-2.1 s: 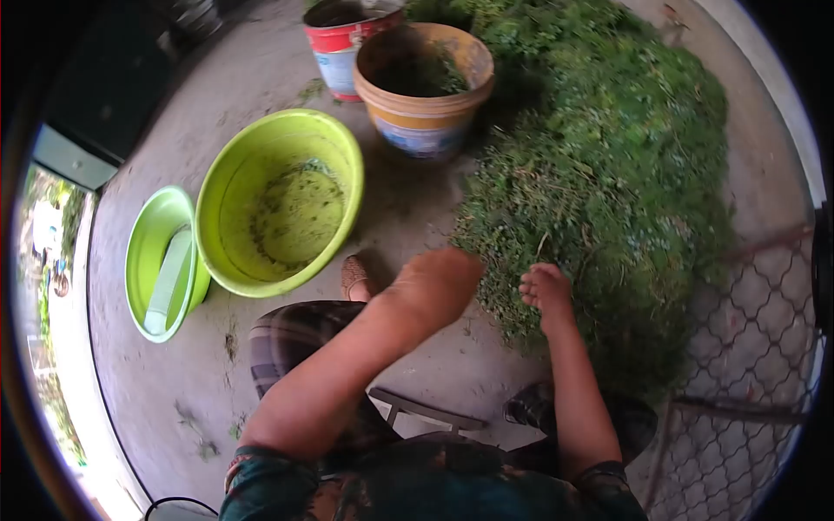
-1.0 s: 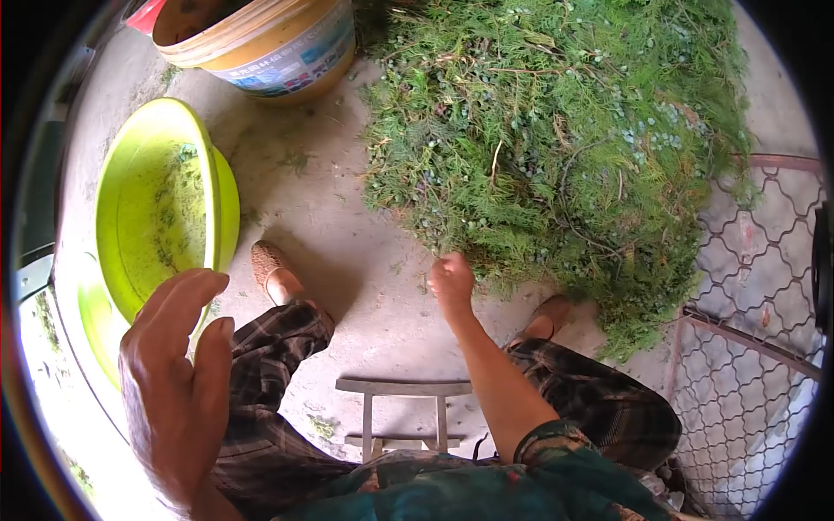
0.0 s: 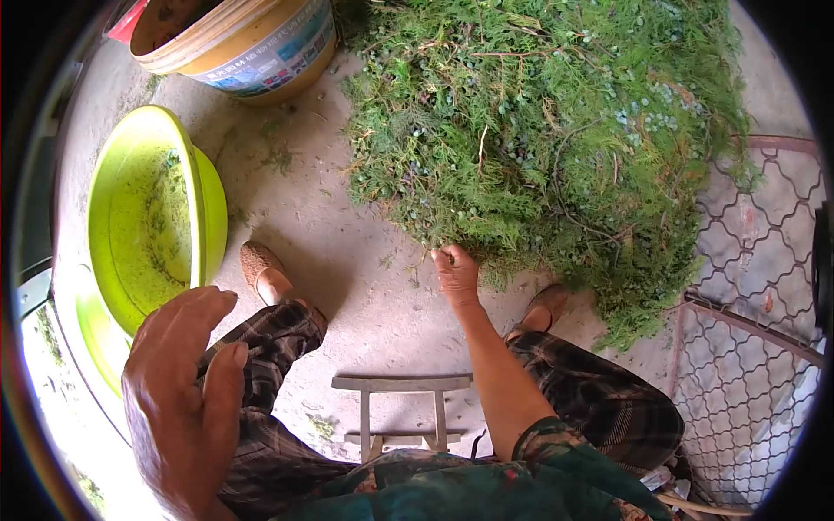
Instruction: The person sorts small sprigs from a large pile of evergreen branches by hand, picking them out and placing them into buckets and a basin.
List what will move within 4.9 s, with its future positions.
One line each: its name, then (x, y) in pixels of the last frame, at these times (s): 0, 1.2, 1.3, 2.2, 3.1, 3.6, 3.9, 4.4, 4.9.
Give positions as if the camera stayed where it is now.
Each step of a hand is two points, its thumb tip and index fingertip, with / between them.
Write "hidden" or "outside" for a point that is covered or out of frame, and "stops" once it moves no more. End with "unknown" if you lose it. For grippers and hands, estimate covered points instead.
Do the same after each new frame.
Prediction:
small evergreen sprig: hidden hidden hidden hidden hidden hidden hidden (396, 499) (456, 442)
left hand: (223, 359)/(219, 303) (229, 369)/(220, 311) (228, 370)/(219, 313) (242, 375)/(230, 315) (241, 384)/(229, 320) (242, 394)/(236, 330) (237, 384)/(239, 339) outside/(432, 440) (458, 515)/(532, 474)
right hand: (434, 252)/(438, 251) (435, 249)/(433, 244) (433, 246)/(435, 246) (415, 231)/(422, 234) (456, 249)/(458, 259) (479, 230)/(487, 230) (472, 213)/(478, 209) (487, 457)/(539, 488) (517, 422)/(546, 405)

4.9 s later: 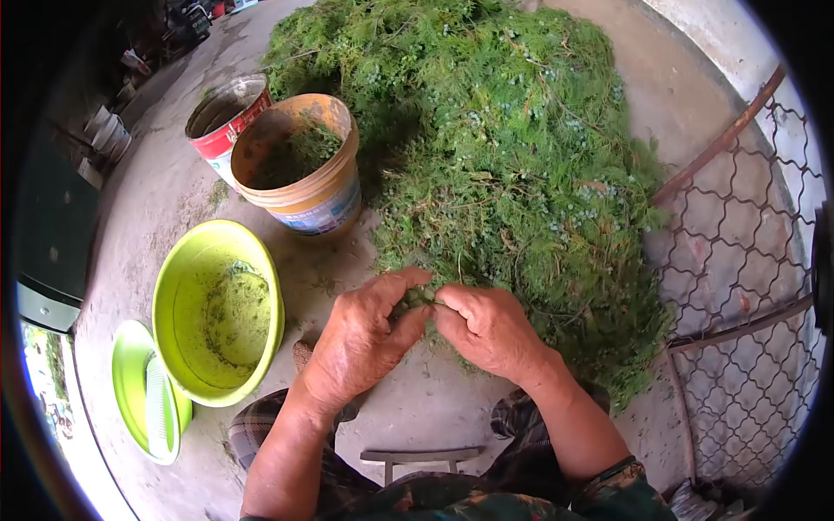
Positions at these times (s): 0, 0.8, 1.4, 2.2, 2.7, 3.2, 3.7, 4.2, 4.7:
small evergreen sprig: (422, 300) (413, 322) (402, 312) (420, 316) (433, 319) (458, 256) hidden hidden hidden
handful of green cypress cones: hidden (368, 292) (360, 301) (350, 312) (353, 310) (355, 309) hidden hidden hidden
few green cypress cones: hidden hidden hidden hidden hidden (482, 310) (449, 280) (322, 310) hidden
left hand: (424, 313)/(424, 278) (358, 280)/(373, 271) (389, 289)/(390, 294) (340, 285)/(354, 285) (434, 329)/(429, 314) (341, 289)/(348, 282) (437, 353)/(436, 350) (379, 314)/(385, 314) (387, 317)/(377, 311)
right hand: (440, 312)/(449, 311) (435, 334)/(459, 343) (421, 324)/(442, 326) (439, 327)/(461, 326) (445, 333)/(460, 330) (463, 267)/(463, 288) (437, 235)/(438, 253) (298, 259)/(287, 276) (372, 306)/(355, 312)

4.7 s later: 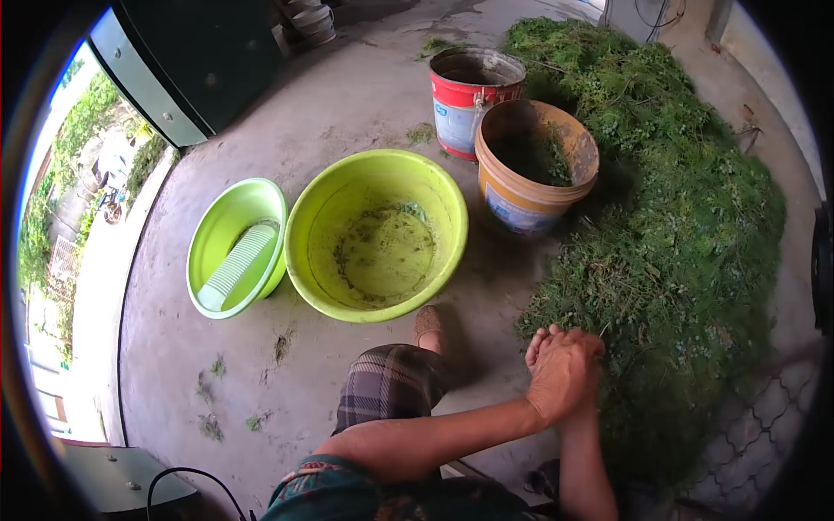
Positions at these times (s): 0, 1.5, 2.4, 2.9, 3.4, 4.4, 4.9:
left hand: (582, 343)/(575, 333) (561, 284)/(558, 270) (575, 322)/(581, 307) (614, 364)/(615, 353) (601, 349)/(592, 352) (574, 307)/(565, 303) (560, 305)/(555, 298)
right hand: (580, 328)/(564, 324) (555, 322)/(561, 329) (607, 343)/(601, 349) (623, 351)/(614, 363) (560, 393)/(554, 401) (538, 373)/(541, 374) (542, 368)/(542, 369)

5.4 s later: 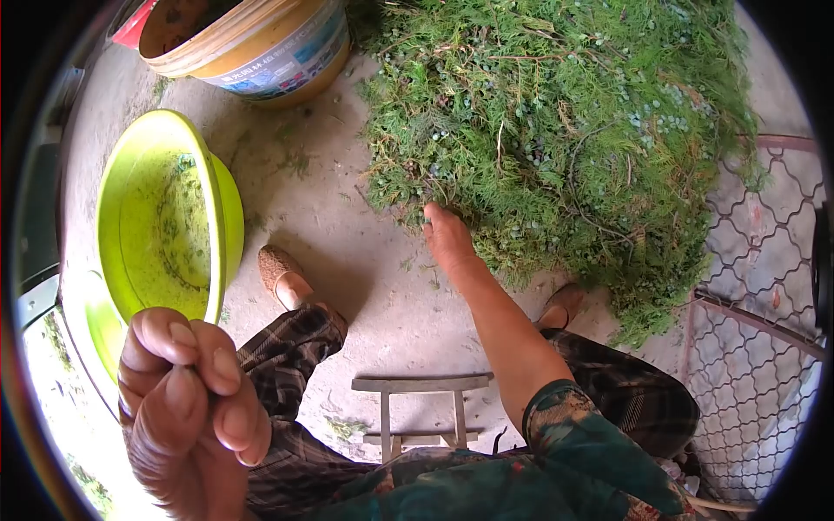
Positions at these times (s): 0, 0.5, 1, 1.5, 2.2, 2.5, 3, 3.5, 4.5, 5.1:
handful of green cypress cones: hidden hidden hidden hidden hidden hidden (310, 373) (304, 346) (259, 347) (243, 355)
left hand: (161, 356)/(167, 319) (188, 373)/(194, 331) (388, 360)/(391, 269) (330, 298)/(330, 310) (424, 322)/(443, 311) (324, 268)/(376, 255) (280, 274)/(329, 314) (280, 260)/(331, 286) (227, 278)/(281, 300) (216, 287)/(257, 310)
right hand: (426, 225)/(430, 215) (450, 231)/(440, 240) (477, 274)/(453, 291) (471, 301)/(453, 311) (597, 223)/(504, 187) (433, 445)/(324, 353) (491, 279)/(493, 278) (496, 266)/(507, 264) (400, 349)/(403, 343) (425, 243)/(429, 237)

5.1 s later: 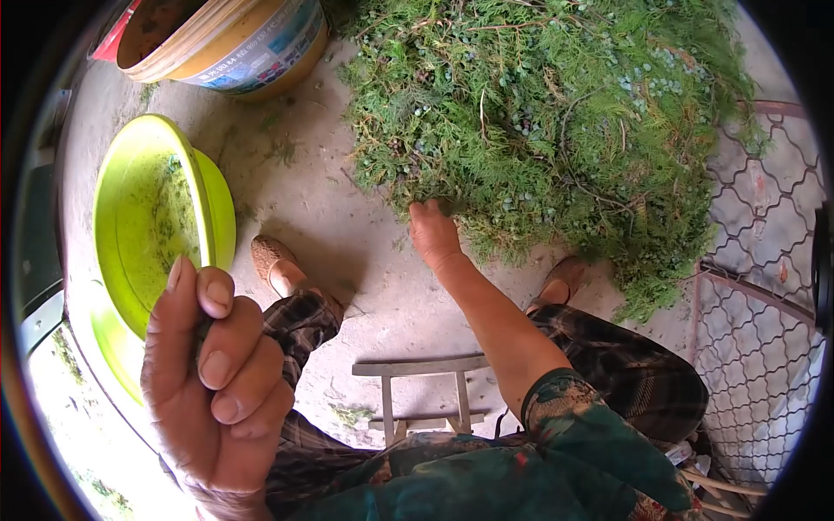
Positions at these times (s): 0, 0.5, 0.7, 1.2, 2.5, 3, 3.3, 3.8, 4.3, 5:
handful of green cypress cones: (201, 333) (199, 349) (195, 345) (195, 354) hidden hidden (248, 277) (278, 293) (177, 364) (165, 367)
few green cypress cones: hidden hidden hidden hidden (419, 200) (400, 186) (365, 236) (378, 266) hidden hidden
left hand: (177, 269)/(208, 287) (168, 285)/(205, 304) (165, 282)/(201, 300) (167, 287)/(199, 309) (198, 272)/(235, 283) (252, 258)/(254, 262) (291, 232)/(299, 233) (232, 232)/(268, 228) (136, 277)/(150, 326) (138, 289)/(149, 328)
right hand: (415, 221)/(419, 214) (418, 223)/(417, 224) (404, 225)/(410, 221) (413, 213)/(419, 213) (436, 187)/(419, 188) (572, 135)/(391, 66) (544, 178)/(363, 100) (527, 222)/(346, 179) (427, 193)/(423, 194) (410, 239)/(412, 235)

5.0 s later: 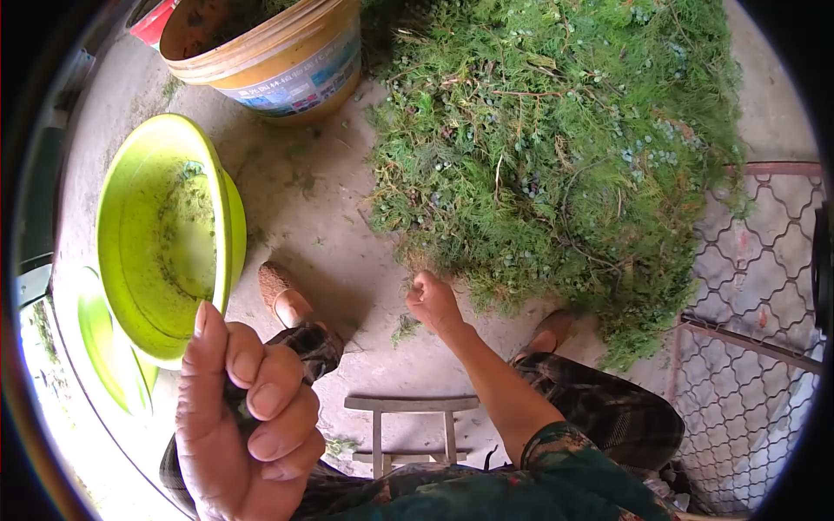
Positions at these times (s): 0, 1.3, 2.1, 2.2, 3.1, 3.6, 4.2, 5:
handful of green cypress cones: (237, 397) (247, 417) (258, 420) (257, 420) (254, 430) (263, 437) (248, 423) (396, 501)
left hand: (201, 315)/(229, 360) (207, 326)/(239, 377) (217, 327)/(250, 383) (218, 326)/(250, 386) (214, 333)/(247, 393) (221, 336)/(257, 400) (205, 326)/(239, 382) (412, 428)/(433, 471)
right hand: (416, 284)/(419, 281) (431, 269)/(439, 262) (431, 285)/(436, 262) (426, 301)/(428, 279) (438, 256)/(444, 258) (450, 280)/(450, 283) (420, 254)/(430, 250) (364, 220)/(359, 226)

